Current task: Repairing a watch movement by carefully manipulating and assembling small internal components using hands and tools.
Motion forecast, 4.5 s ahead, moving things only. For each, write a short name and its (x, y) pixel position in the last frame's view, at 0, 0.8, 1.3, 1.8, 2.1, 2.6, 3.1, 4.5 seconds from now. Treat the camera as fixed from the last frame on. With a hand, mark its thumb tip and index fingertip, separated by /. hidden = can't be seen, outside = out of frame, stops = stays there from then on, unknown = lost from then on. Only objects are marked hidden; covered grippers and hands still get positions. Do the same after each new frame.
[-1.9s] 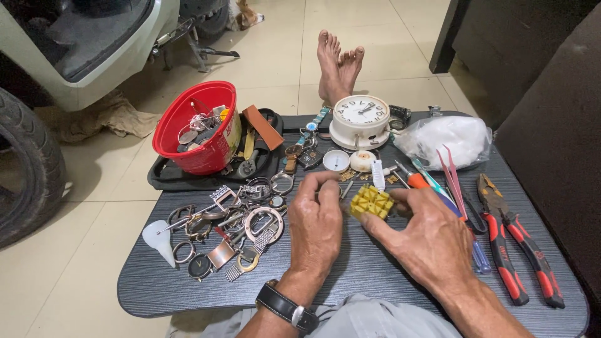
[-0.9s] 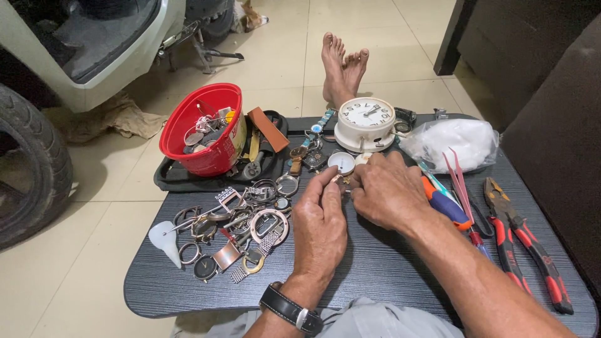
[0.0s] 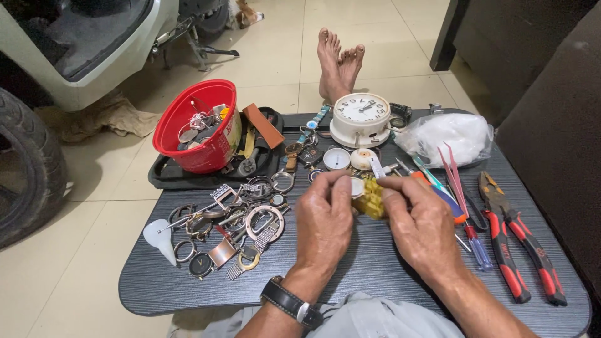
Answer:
yellow watch case holder: (370, 199) (379, 183) stops
small round silver watch case: (355, 187) (369, 191) stops
thin metal hand tool: hidden hidden hidden hidden (397, 190) (410, 197) (413, 203) (415, 205)
left hand: (350, 183)/(354, 177) (371, 197)/(365, 182) (375, 205)/(363, 181) (377, 205)/(364, 181) (374, 205)/(363, 185) (375, 205)/(364, 185) stops
right hand: (389, 196)/(381, 184) (398, 176)/(399, 175) (401, 176)/(402, 176) (404, 175)/(403, 178) (402, 183)/(403, 179) (395, 198)/(401, 201) (394, 199)/(393, 209) (394, 200)/(394, 208)

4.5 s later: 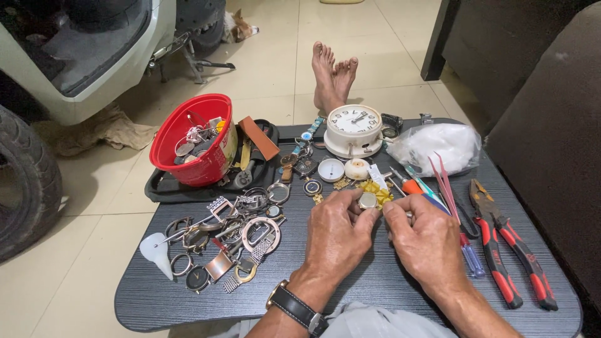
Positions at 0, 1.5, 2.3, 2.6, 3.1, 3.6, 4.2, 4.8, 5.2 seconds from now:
thin metal hand tool: (408, 214) (395, 216) (402, 205) (398, 195) (407, 183) (408, 181) (405, 183) (402, 191) (408, 192)
left hand: (372, 215)/(362, 198) (373, 213)/(363, 196) (373, 212)/(360, 193) (369, 212)/(359, 194) (372, 213)/(362, 195) (372, 212)/(361, 194) (373, 211)/(364, 200) (373, 212)/(364, 198) (367, 215)/(361, 183)
right hand: (388, 209)/(389, 217) (400, 201)/(399, 206) (388, 207)/(389, 199) (400, 201)/(391, 188) (395, 180)/(392, 192) (400, 178)/(395, 187) (394, 184)/(396, 204) (404, 185)/(397, 196) (395, 190)/(391, 202)

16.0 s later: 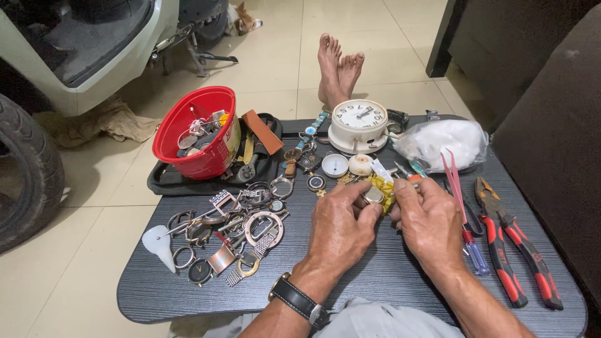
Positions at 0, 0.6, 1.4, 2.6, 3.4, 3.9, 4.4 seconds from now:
left hand: (375, 209)/(369, 186) (373, 207)/(370, 185) (376, 208)/(370, 187) (374, 208)/(365, 188) (373, 205)/(370, 182) (375, 205)/(366, 186) (374, 195)/(358, 182)
right hand: (403, 182)/(398, 195) (401, 182)/(396, 193) (402, 181)/(398, 194) (400, 181)/(396, 196) (398, 182)/(395, 197) (401, 181)/(397, 194) (412, 172)/(407, 181)

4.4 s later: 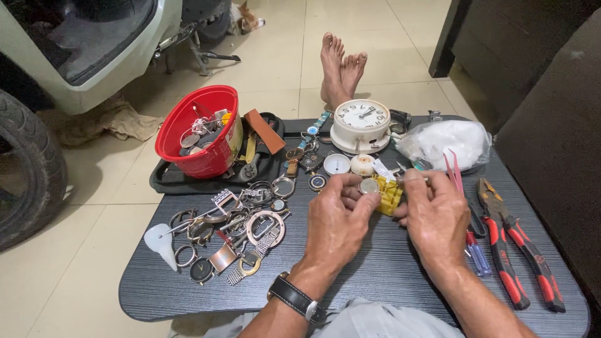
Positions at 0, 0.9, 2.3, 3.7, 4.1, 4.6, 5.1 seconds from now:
yellow watch case holder: (387, 194) (384, 204) (378, 204) stops
small round silver watch case: (369, 186) (370, 189) (378, 194) stops
left hand: (374, 195)/(359, 181) (367, 200)/(362, 184) (377, 207)/(375, 187) (378, 207)/(375, 185) (377, 206)/(377, 183) (378, 206)/(373, 184) (382, 207)/(367, 189)
right hand: (413, 171)/(407, 180) (401, 174)/(395, 187) (404, 179)/(400, 191) (402, 178)/(399, 192) (403, 178)/(399, 188) (405, 179)/(402, 187) (403, 183)/(400, 195)

